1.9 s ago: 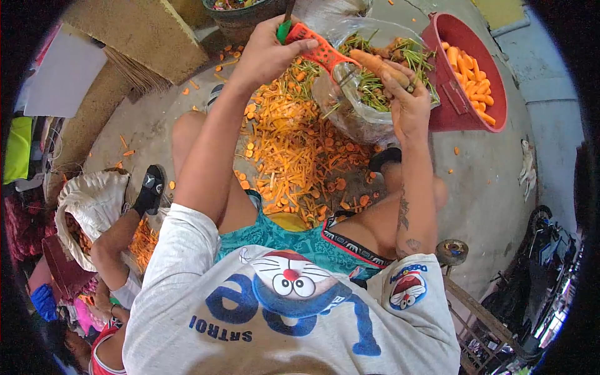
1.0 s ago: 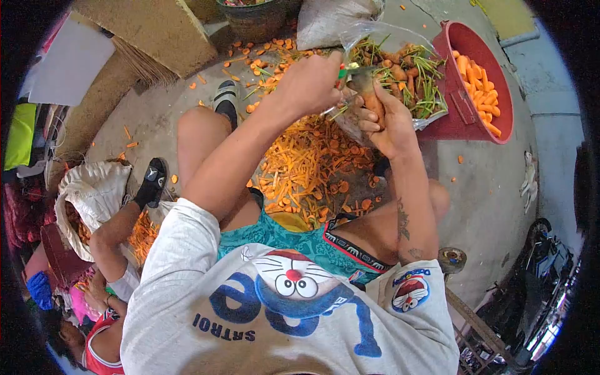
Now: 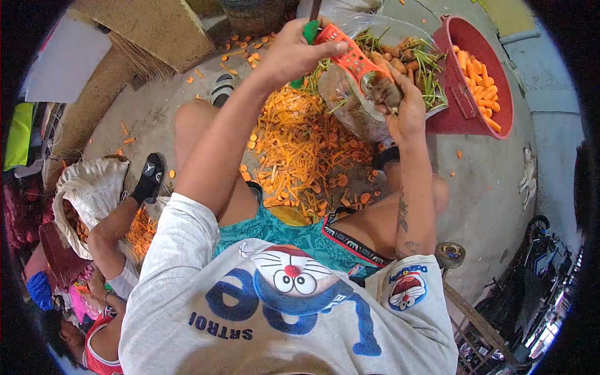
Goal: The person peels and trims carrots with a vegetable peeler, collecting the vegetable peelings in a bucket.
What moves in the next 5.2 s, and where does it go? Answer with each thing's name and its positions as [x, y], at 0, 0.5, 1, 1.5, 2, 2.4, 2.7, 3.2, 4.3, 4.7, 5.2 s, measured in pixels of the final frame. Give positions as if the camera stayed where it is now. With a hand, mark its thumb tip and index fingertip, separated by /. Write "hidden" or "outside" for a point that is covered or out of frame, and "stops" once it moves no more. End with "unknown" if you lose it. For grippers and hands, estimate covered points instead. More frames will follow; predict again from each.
orange vegetable peeler: [351, 59] [339, 43] [359, 66] [329, 31] [364, 71] [363, 65] [370, 75] [329, 28] [353, 100] [337, 97] [348, 115]
green-handled knife: [312, 24] [302, 20] [321, 34] [285, 15] [325, 41] [322, 35] [329, 46] [281, 14] [355, 71] [344, 63] [364, 78]
carrot: [384, 88] [388, 86] [389, 98] [387, 88] [391, 104] [392, 106] [395, 104] [390, 95] [385, 87] [402, 78] [378, 79]
left hand: [348, 49]/[338, 47] [342, 41]/[332, 36] [349, 51]/[339, 44] [332, 32]/[324, 30] [355, 52]/[345, 43] [359, 56]/[350, 48] [356, 52]/[345, 44] [336, 31]/[325, 27] [350, 76]/[346, 67] [339, 73]/[333, 65] [355, 84]/[349, 71]
right hand: [397, 72]/[380, 61] [398, 75]/[378, 68] [394, 76]/[373, 66] [402, 83]/[378, 76] [396, 81]/[379, 76] [402, 78]/[383, 71] [400, 80]/[382, 72] [402, 84]/[380, 74] [398, 80]/[378, 77] [419, 71]/[400, 61] [372, 84]/[372, 84]

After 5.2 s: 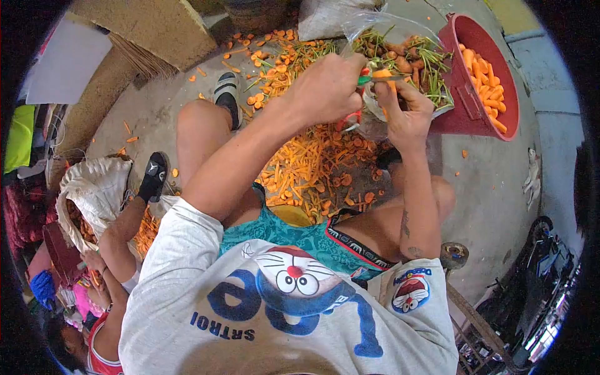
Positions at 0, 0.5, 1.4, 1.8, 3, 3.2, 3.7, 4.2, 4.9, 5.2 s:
orange vegetable peeler: [352, 117] [325, 110] [315, 104] [320, 103] [329, 52] [336, 37] [321, 24] [357, 53] [354, 51] [335, 29]
green-handled knife: [368, 79] [343, 69] [331, 61] [335, 59] [307, 30] [289, 11] [277, 6] [317, 29] [312, 29] [284, 13]
carrot: [383, 81] [519, 103] hidden hidden hidden hidden hidden hidden hidden hidden
thick carrot: hidden hidden [396, 70] [403, 74] [413, 71] [402, 82] [389, 90] [398, 89] [398, 90] [393, 87]
left hand: [359, 85]/[353, 71] [331, 82]/[325, 73] [321, 72]/[313, 65] [328, 69]/[320, 61] [325, 40]/[315, 32] [326, 26]/[320, 25] [327, 22]/[318, 21] [348, 40]/[338, 34] [351, 40]/[343, 34] [334, 26]/[325, 24]
right hand: [378, 86]/[377, 85] [502, 95]/[486, 77] [375, 76]/[385, 76] [421, 67]/[411, 58] [425, 71]/[416, 62] [417, 75]/[396, 66] [408, 84]/[384, 74] [410, 82]/[387, 70] stops

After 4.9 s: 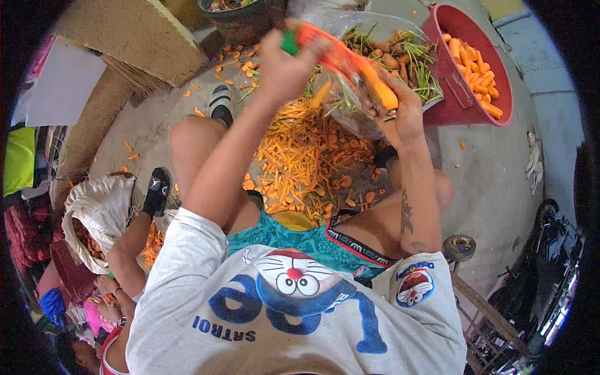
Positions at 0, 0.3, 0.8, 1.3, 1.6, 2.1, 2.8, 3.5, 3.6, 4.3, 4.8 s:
orange vegetable peeler: [331, 53] [311, 34] [361, 82] [306, 30] [334, 54] [309, 32] [305, 30] [316, 38] [305, 37] [323, 99] [310, 115]
green-handled knife: [288, 37] [261, 25] [315, 58] [256, 23] [286, 34] [258, 25] [252, 22] [259, 27] [266, 26] [327, 64] [327, 68]
left hand: [326, 43]/[318, 38] [309, 31]/[302, 31] [334, 48]/[324, 42] [304, 27]/[296, 25] [322, 42]/[314, 37] [307, 28]/[298, 25] [291, 19]/[283, 20] [306, 27]/[297, 26] [299, 29]/[290, 26] [323, 74]/[316, 66] [323, 85]/[314, 80]
right hand: [387, 76]/[360, 65] [389, 76]/[364, 66] [391, 73]/[369, 66] [389, 79]/[362, 67] [390, 77]/[366, 66] [391, 81]/[364, 71] [390, 80]/[369, 70] [388, 79]/[368, 71] [386, 79]/[365, 77] [403, 65]/[380, 56] [374, 91]/[362, 85]

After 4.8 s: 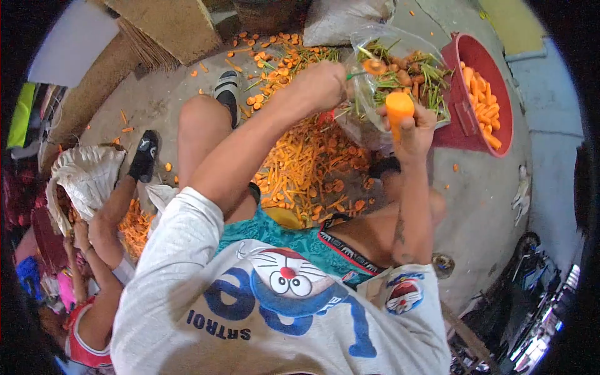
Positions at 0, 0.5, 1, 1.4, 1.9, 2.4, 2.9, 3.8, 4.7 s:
orange vegetable peeler: [327, 117] [330, 112] [321, 106] [321, 92] [374, 88] [356, 51] [346, 41] [372, 72] [355, 49]
green-handled knife: [352, 75] [351, 73] [340, 66] [332, 56] [345, 48] [315, 22] [300, 17] [328, 38] [310, 28]
tapered carrot: hidden [417, 100] [409, 90] [426, 76] [387, 113] [391, 106] [394, 103] [400, 117] [397, 99]
left hand: [345, 90]/[337, 83] [338, 85]/[333, 76] [328, 75]/[319, 69] [327, 64]/[321, 57] [373, 66]/[366, 62] [351, 41]/[345, 34] [350, 34]/[340, 31] [361, 49]/[353, 42] [356, 43]/[346, 36]
right hand: [400, 108]/[386, 98] [452, 85]/[443, 79] [409, 97]/[414, 98] [427, 76]/[424, 73] [396, 88]/[379, 77] [404, 94]/[385, 82] [407, 94]/[385, 84] [410, 92]/[391, 80] [409, 96]/[387, 83]

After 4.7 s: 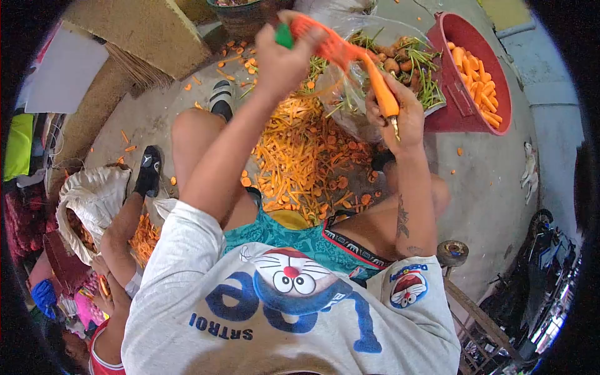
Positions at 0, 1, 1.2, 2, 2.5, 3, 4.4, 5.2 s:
orange vegetable peeler: [329, 43] [327, 95] [314, 114] [324, 100] [319, 100] [310, 98] [325, 45] [327, 45]
green-handled knife: [280, 30] [329, 63] [333, 76] [329, 59] [326, 63] [319, 59] [283, 19] [284, 26]
tapered carrot: [381, 87] [378, 85] [373, 95] [379, 71] hidden hidden hidden hidden
stubby carrot: hidden hidden hidden hidden hidden [397, 82] [385, 81] [373, 87]
left hand: [328, 37]/[318, 32] [327, 67]/[324, 57] [326, 86]/[326, 76] [321, 71]/[314, 65] [321, 72]/[312, 66] [310, 69]/[304, 62] [322, 38]/[315, 39] [326, 36]/[317, 34]
right hand: [392, 83]/[369, 72] [379, 83]/[377, 87] [374, 83]/[374, 88] [391, 75]/[388, 65] [425, 69]/[421, 66] [388, 85]/[396, 86] [399, 72]/[382, 63] [386, 78]/[366, 71]

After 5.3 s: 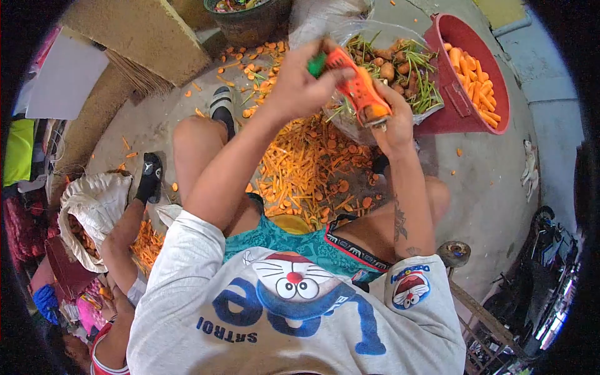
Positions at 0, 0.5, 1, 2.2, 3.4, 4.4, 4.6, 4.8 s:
orange vegetable peeler: [358, 86] [303, 35] [357, 90] [314, 49] [343, 73] [325, 93] [342, 97] [342, 107]
green-handled knife: [318, 60] [258, 20] [321, 70] [273, 27] [305, 54] [320, 62] [342, 69] [349, 78]
stubby carrot: [372, 97] [369, 96] [376, 111] [371, 103] [381, 96] [390, 80] [381, 82] [377, 89]
left hand: [338, 53]/[329, 48] [310, 33]/[298, 32] [340, 59]/[334, 52] [316, 41]/[308, 41] [337, 54]/[325, 48] [326, 73]/[318, 64] [339, 74]/[332, 63] [338, 89]/[332, 76]
right hand: [383, 80]/[363, 72] [379, 85]/[361, 76] [380, 86]/[360, 80] [383, 90]/[363, 82] [392, 82]/[371, 78] [403, 81]/[395, 71] [394, 79]/[383, 70] [389, 75]/[372, 82]

